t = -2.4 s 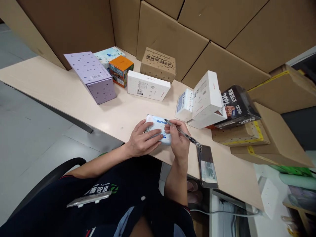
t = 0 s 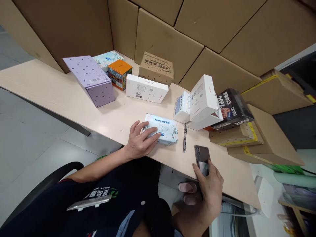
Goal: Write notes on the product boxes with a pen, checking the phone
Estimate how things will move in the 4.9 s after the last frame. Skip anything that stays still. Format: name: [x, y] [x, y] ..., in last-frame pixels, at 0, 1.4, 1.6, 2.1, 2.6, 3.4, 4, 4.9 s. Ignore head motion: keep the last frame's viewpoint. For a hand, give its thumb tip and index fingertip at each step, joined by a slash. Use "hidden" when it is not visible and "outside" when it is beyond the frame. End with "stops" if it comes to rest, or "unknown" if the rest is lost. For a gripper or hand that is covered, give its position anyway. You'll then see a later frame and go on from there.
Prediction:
smartphone in clear case: hidden [166, 153] [166, 153] [164, 152] [165, 151] [199, 164] [214, 169] [218, 181]
blue and white tissue pack: [161, 130] [161, 130] [161, 130] [161, 130] [161, 130] [161, 130] [163, 131] [143, 96]
left hand: [156, 138]/[160, 135] [154, 143]/[158, 136] [154, 144]/[157, 137] [154, 148]/[156, 139] [154, 145]/[157, 137] [155, 139]/[160, 135] [155, 141]/[167, 124] [139, 105]/[148, 94]

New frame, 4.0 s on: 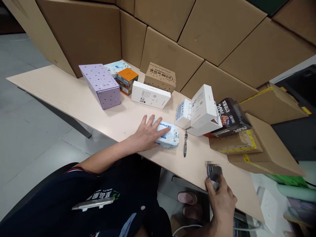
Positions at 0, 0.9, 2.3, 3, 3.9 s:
smartphone in clear case: [215, 176] [218, 187] stops
blue and white tissue pack: [165, 134] [148, 101] stops
white power bank box: [203, 106] [203, 106] [166, 132] [162, 137] [166, 132]
left hand: [157, 144]/[169, 128] [144, 109]/[152, 100] [147, 123]/[148, 115] [145, 122]/[148, 118] [137, 117]/[147, 115]
right hand: [209, 178]/[220, 176] [199, 137]/[221, 129] [177, 147]/[186, 137] [182, 148]/[184, 139] [177, 148]/[178, 143]

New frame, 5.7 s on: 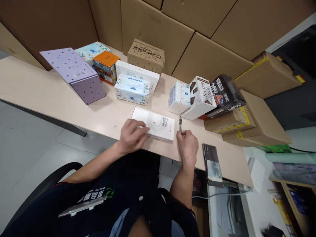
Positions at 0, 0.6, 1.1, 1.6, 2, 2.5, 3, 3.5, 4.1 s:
black pen: [180, 125] [190, 135] [179, 132] [179, 132] [199, 131] [181, 123] [179, 129] stops
smartphone in clear case: [212, 165] [212, 165] [212, 165] [212, 165] [212, 165] [212, 165] [211, 161] [207, 158] [170, 147]
white power bank box: [154, 123] [154, 123] [151, 122] [151, 122] [148, 117] stops
left hand: [145, 132]/[149, 129] [159, 142]/[163, 139] [159, 141]/[162, 140] [159, 141]/[163, 140] [157, 140]/[162, 140] [157, 138]/[161, 134] [156, 140]/[159, 137] [156, 140]/[159, 138] [157, 142]/[159, 138]
right hand: [180, 131]/[180, 135] [179, 131]/[178, 129] [168, 129]/[166, 131] [167, 129]/[165, 131] [190, 129]/[188, 131] [181, 128]/[184, 131] [204, 162]/[220, 164] [202, 160]/[220, 160] [183, 141]/[161, 139]

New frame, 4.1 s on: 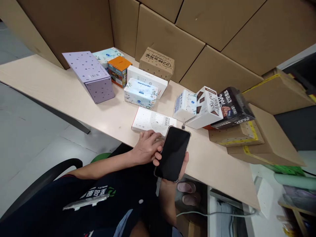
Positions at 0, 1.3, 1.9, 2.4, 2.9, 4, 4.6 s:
smartphone in clear case: [172, 154] hidden [178, 151] [218, 169] [215, 166] [217, 175] [217, 175]
white power bank box: [154, 122] [154, 122] [154, 122] [153, 123] [135, 117] [136, 112] [141, 83]
left hand: [159, 148]/[162, 144] [154, 145]/[157, 141] [155, 144]/[161, 140] [160, 144]/[164, 133] [142, 135]/[146, 128] [119, 115]/[115, 108] [123, 87]/[117, 84]

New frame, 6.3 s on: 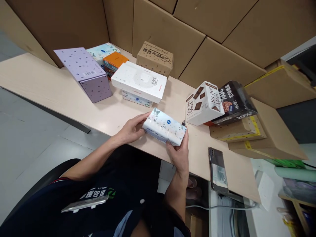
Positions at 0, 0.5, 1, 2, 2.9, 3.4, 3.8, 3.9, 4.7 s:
black pen: [184, 123] [184, 123] [184, 123] hidden [204, 136] [197, 129] [186, 123] [185, 123] [183, 122]
blue and white tissue pack: [165, 127] [165, 125] [164, 129] [164, 124] [166, 124] [163, 125] [161, 123] stops
left hand: [148, 132]/[154, 112] [148, 133]/[153, 113] [145, 122]/[152, 115] [143, 124]/[149, 118] [153, 132]/[156, 122] [154, 132]/[161, 124] [157, 129]/[158, 122] stops
right hand: [167, 140]/[184, 126] [171, 137]/[180, 127] [187, 145]/[183, 128] [177, 144]/[184, 133] [197, 135]/[198, 139] [182, 119]/[180, 116] [171, 117]/[169, 121] [170, 116]/[168, 121] [167, 117]/[165, 121]

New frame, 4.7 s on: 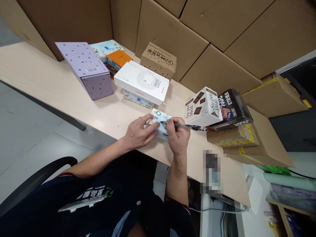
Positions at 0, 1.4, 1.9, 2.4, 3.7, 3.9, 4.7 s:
black pen: [185, 126] [187, 140] stops
smartphone in clear case: [213, 173] [212, 170] [211, 166] [176, 156] [163, 148] stops
right hand: [170, 120]/[167, 124] [204, 165]/[220, 168] [207, 166]/[221, 165] [190, 151]/[171, 144] [176, 141]/[156, 138] stops

